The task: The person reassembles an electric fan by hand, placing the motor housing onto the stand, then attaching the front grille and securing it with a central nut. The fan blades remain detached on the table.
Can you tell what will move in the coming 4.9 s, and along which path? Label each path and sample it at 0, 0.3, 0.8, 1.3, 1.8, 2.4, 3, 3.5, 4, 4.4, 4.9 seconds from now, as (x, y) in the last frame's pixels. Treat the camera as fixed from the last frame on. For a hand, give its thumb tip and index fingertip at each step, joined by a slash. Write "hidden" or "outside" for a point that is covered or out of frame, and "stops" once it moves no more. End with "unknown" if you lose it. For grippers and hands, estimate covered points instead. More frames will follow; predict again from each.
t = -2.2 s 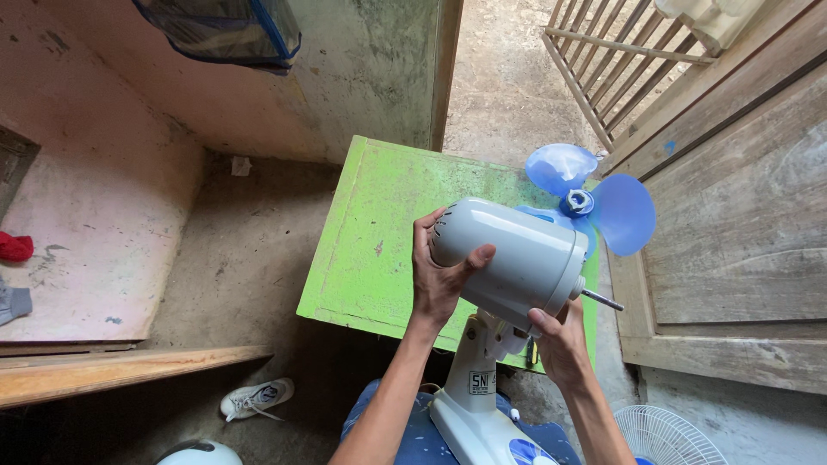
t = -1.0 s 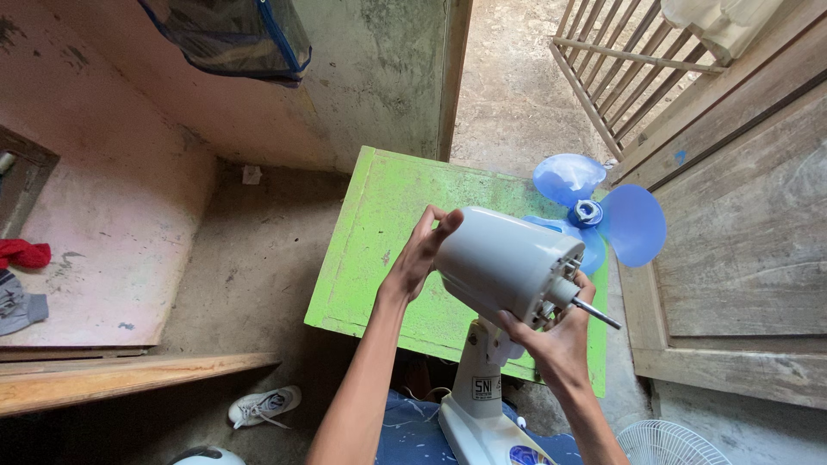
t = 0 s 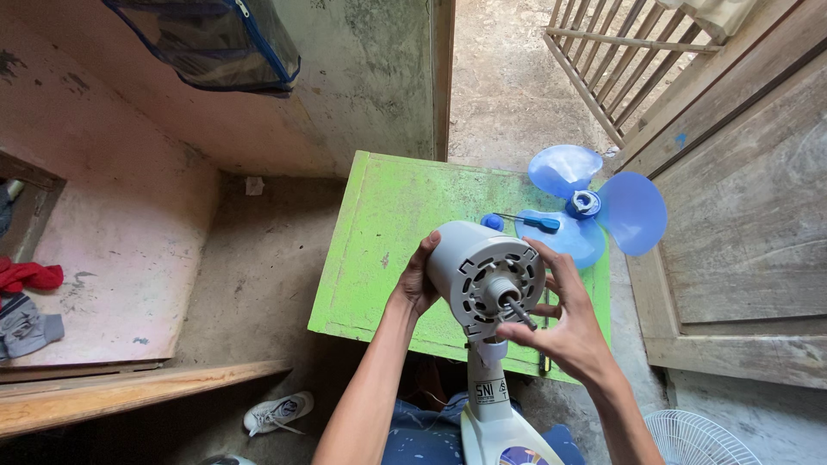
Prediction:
white fan body with motor housing and stand: (486, 297) (489, 299) (484, 300) (491, 301) (508, 301) (495, 302) (503, 297) (508, 294) (508, 296) (508, 297) (501, 295)
left hand: (434, 236)/(463, 235) (437, 237)/(466, 238) (432, 233)/(478, 238) (444, 232)/(482, 239) (467, 237)/(480, 231) (452, 236)/(474, 243) (466, 238)/(463, 253) (491, 263)/(470, 242) (478, 256)/(467, 241) (477, 258)/(477, 236) (478, 259)/(479, 232)
right hand: (497, 331)/(527, 244) (573, 284)/(527, 241) (511, 281)/(514, 246) (530, 274)/(532, 248) (585, 255)/(541, 235) (560, 262)/(530, 251) (551, 280)/(555, 245) (536, 291)/(561, 254) (541, 299)/(565, 258) (537, 301)/(565, 255) (536, 308)/(572, 247)

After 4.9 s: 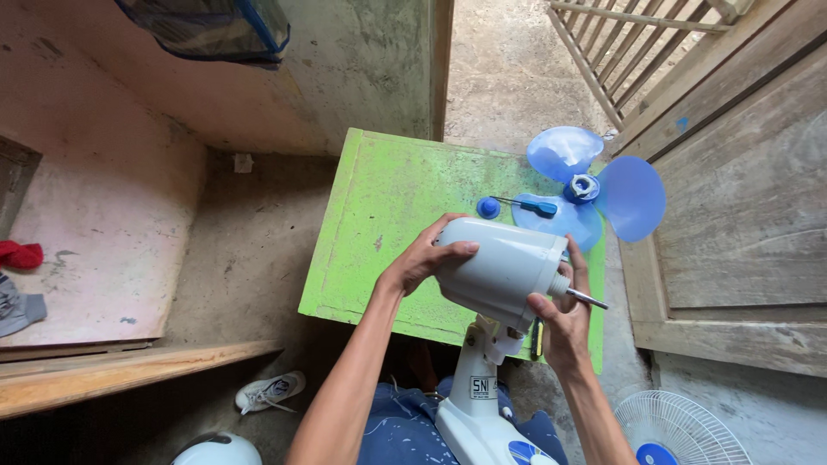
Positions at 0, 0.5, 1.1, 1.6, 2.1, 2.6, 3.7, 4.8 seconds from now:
white fan body with motor housing and stand: (496, 287) (498, 290) (497, 290) (491, 288) (495, 286) (494, 290) (514, 283) (501, 279)
left hand: (474, 250)/(476, 219) (481, 255)/(487, 226) (479, 227)/(490, 223) (438, 231)/(468, 237) (429, 237)/(446, 233) (446, 238)/(480, 238) (477, 250)/(496, 209) (478, 273)/(465, 250)
right hand: (532, 302)/(571, 238) (534, 305)/(568, 245) (529, 305)/(567, 240) (502, 301)/(560, 239) (496, 292)/(563, 240) (533, 297)/(547, 241) (549, 297)/(558, 210) (533, 255)/(524, 226)

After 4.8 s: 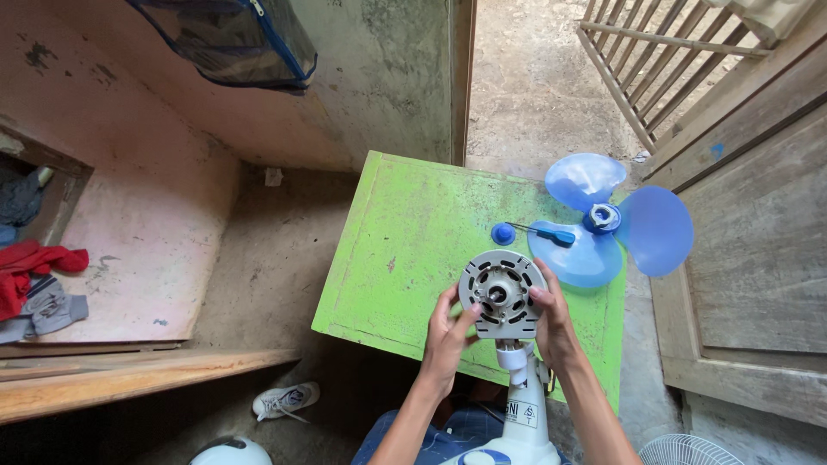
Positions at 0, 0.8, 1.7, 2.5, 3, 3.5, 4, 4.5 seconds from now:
white fan body with motor housing and stand: (504, 314) (454, 287) (464, 286) (466, 281) (440, 289) (440, 290) (462, 289) (476, 287)
left hand: (478, 308)/(468, 281) (462, 306)/(421, 286) (474, 306)/(437, 265) (478, 301)/(447, 266) (440, 300)/(408, 277) (434, 308)/(415, 286) (457, 307)/(434, 278) (499, 311)/(454, 253)
right hand: (536, 292)/(532, 258) (480, 264)/(457, 271) (499, 258)/(483, 264) (500, 263)/(500, 259) (459, 267)/(464, 265) (468, 274)/(471, 270) (498, 280)/(500, 275) (540, 279)/(521, 288)

